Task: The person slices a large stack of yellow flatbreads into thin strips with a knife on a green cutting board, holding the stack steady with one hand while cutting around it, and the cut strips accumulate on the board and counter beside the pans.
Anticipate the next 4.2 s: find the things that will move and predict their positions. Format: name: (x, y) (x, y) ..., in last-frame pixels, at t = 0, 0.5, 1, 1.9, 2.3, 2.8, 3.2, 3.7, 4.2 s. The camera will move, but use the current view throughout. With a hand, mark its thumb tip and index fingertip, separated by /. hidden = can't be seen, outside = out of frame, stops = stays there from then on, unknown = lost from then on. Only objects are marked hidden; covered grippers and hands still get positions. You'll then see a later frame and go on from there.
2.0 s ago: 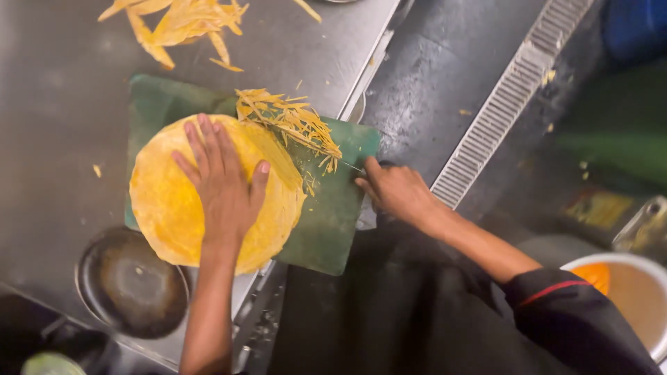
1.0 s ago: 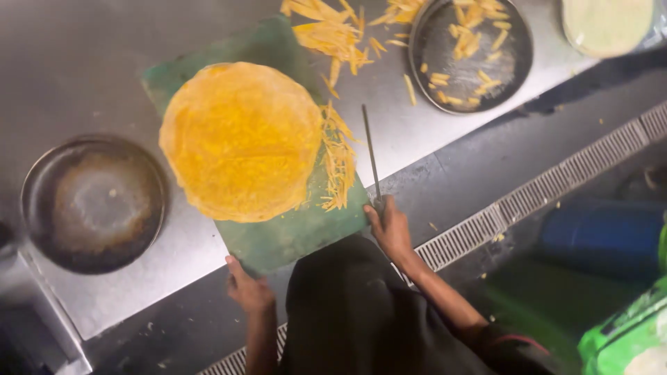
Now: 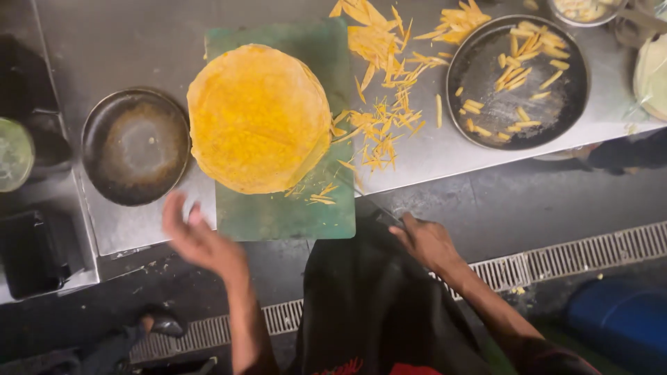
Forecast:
long knife with black handle: (367, 198) (371, 143) (332, 119) (327, 100) (329, 101) (334, 122) (340, 101) (343, 112) (343, 106)
stack of yellow flatbreads: (260, 119) (261, 120) (263, 109) (265, 106) (265, 103) (269, 92) (267, 88) (269, 91) (273, 79)
left hand: (198, 210)/(178, 196) (320, 125)/(321, 102) (320, 124)/(323, 103) (323, 124)/(323, 101) (323, 121)/(325, 93) (327, 115)/(329, 81) (326, 119)/(331, 83) (331, 114)/(323, 57) (340, 105)/(331, 53)
right hand: (390, 233)/(404, 225) (379, 198)/(389, 178) (327, 161)/(342, 140) (327, 161)/(342, 145) (327, 158)/(342, 154) (338, 183)/(344, 175) (334, 159)/(345, 153) (336, 159)/(349, 152) (340, 148)/(349, 142)

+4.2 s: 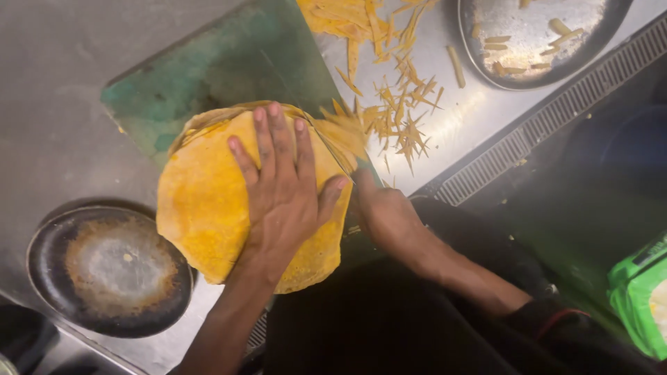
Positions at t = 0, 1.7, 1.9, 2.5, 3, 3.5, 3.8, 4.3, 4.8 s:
long knife with black handle: (333, 151) (408, 133) (369, 137) (327, 143) (335, 161) (337, 155) (341, 161) (329, 137) (392, 152)
stack of yellow flatbreads: (253, 196) (255, 200) (264, 185) (276, 168) (274, 164) (277, 165) (277, 167) (282, 179) (282, 204)
pile of cut yellow flatbread strips: (394, 115) (394, 115) (394, 115) (394, 115) (394, 115) (394, 115) (394, 115) (394, 115) (378, 108)
left hand: (346, 178)/(298, 121) (322, 164)/(287, 114) (349, 166)/(290, 107) (355, 161)/(295, 102) (357, 159)/(294, 99) (359, 159)/(293, 98) (359, 161)/(293, 101) (358, 167)/(289, 106) (340, 169)/(284, 118)
right hand: (358, 200)/(364, 189) (474, 196)/(396, 239) (382, 210)/(372, 186) (357, 196)/(363, 184) (373, 214)/(377, 204) (368, 209)/(374, 195) (370, 215)/(377, 201) (367, 201)/(372, 186) (405, 215)/(418, 201)

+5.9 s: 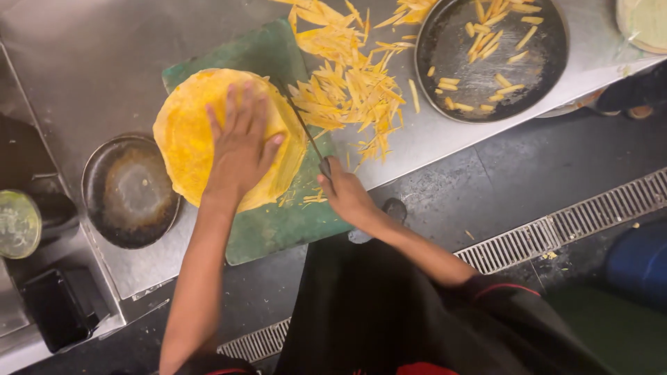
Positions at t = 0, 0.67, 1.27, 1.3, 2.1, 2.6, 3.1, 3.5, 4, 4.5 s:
long knife with black handle: (306, 131) (301, 120) (305, 103) (307, 100) (317, 149) (325, 190) (370, 149) (363, 139) (302, 133) (305, 132)
stack of yellow flatbreads: (230, 140) (224, 115) (226, 85) (229, 80) (234, 77) (234, 98) (228, 118) (227, 121) (220, 130) (213, 105)
pile of cut yellow flatbread strips: (349, 99) (349, 99) (349, 99) (349, 99) (349, 99) (349, 99) (359, 80) stops
left hand: (281, 137)/(260, 95) (292, 114)/(277, 70) (299, 101)/(287, 57) (299, 100)/(287, 57) (302, 95)/(288, 51) (298, 105)/(282, 60) (286, 111)/(266, 64) (277, 116)/(249, 74) (275, 108)/(240, 65) (279, 97)/(245, 52)
right hand: (322, 180)/(329, 163) (302, 155)/(319, 149) (319, 151)/(328, 145) (317, 153)/(329, 149) (317, 191)/(333, 192) (334, 242)/(349, 241) (383, 200)/(400, 199) (370, 187)/(381, 179) (312, 181)/(323, 174) (309, 181)/(320, 178)

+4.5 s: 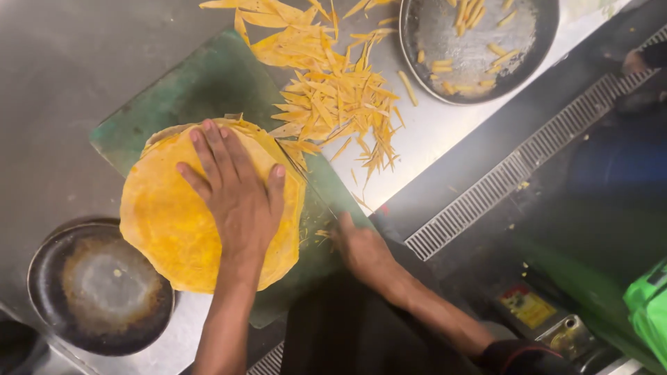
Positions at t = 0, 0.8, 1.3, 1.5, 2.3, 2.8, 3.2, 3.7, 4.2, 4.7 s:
long knife with black handle: (307, 181) (319, 203) (349, 190) (331, 183) (278, 155) (232, 161) (261, 99) (176, 59) (264, 55) (335, 217)
green cutting board: (238, 179) (238, 179) (238, 179) (238, 179) (242, 195) (252, 204) (265, 196) (261, 191) (251, 201) (254, 195)
stack of yellow flatbreads: (214, 205) (217, 199) (216, 211) (216, 212) (216, 240) (220, 241) (234, 225) (233, 213) (220, 218) (216, 284)
left hand: (283, 167)/(225, 130) (284, 163)/(229, 124) (280, 167)/(223, 132) (278, 169)/(221, 132) (201, 310)/(159, 286) (264, 353)/(261, 358) (302, 319)/(305, 306) (300, 301)/(299, 313) (276, 307)/(261, 338) (344, 243)/(307, 212)
right hand: (333, 231)/(342, 223) (341, 255)/(352, 248) (373, 225)/(387, 218) (357, 226)/(367, 215) (301, 185)/(299, 166) (281, 199)/(283, 178) (309, 110)/(299, 90) (243, 83)/(235, 62) (307, 113)/(306, 106) (401, 220)/(395, 234)

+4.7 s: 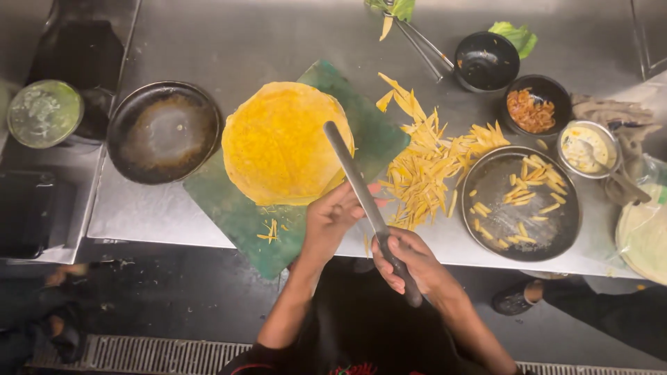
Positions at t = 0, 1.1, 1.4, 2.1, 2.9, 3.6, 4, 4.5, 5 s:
long knife with black handle: (365, 198) (357, 161) (353, 153) (350, 146) (340, 150) (343, 151) (346, 146) (347, 146) (345, 172)
stack of yellow flatbreads: (288, 144) (304, 149) (313, 150) (324, 142) (328, 128) (317, 125) (310, 125) stops
left hand: (359, 208)/(361, 175) (349, 178)/(354, 156) (353, 181)/(359, 147) (358, 182)/(363, 134) (364, 171)/(367, 129) (359, 170)/(362, 119) (362, 168)/(354, 114) (362, 169)/(356, 115) (368, 165)/(360, 109)
right hand: (395, 238)/(377, 248) (352, 215)/(368, 200) (350, 207)/(365, 194) (356, 216)/(368, 194) (350, 220)/(358, 203) (347, 210)/(355, 199) (348, 203)/(358, 195) (345, 199)/(358, 191) (347, 218)/(357, 208)

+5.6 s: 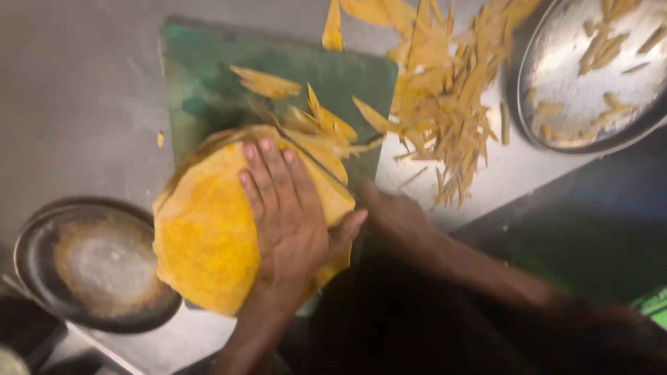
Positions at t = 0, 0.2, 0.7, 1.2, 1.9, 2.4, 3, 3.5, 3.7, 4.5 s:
long knife with black handle: (315, 159) (337, 186) (337, 180) (328, 171) (408, 214) (333, 132) (314, 135) (352, 227) (330, 216) (336, 199)
green cutting board: (269, 167) (269, 167) (269, 167) (269, 167) (269, 167) (270, 206) (287, 225) (283, 201) stops
stack of yellow flatbreads: (252, 220) (252, 219) (255, 220) (262, 232) (286, 265) (267, 268) (277, 283) (279, 303) (278, 298) (242, 231)
left hand: (366, 207)/(285, 150) (366, 208)/(286, 150) (369, 212)/(288, 152) (376, 220)/(293, 162) (229, 229)/(159, 220) (271, 334)/(257, 350) (341, 336)/(351, 323) (341, 268)/(290, 240) (358, 253)/(294, 217) (347, 226)/(288, 184)
right hand: (373, 217)/(374, 202) (382, 229)/(382, 211) (375, 222)/(378, 203) (379, 225)/(379, 207) (441, 253)/(438, 228) (369, 173)/(374, 145) (361, 183)/(368, 163) (376, 262)/(378, 239) (367, 251)/(372, 233) (369, 244)/(374, 228)

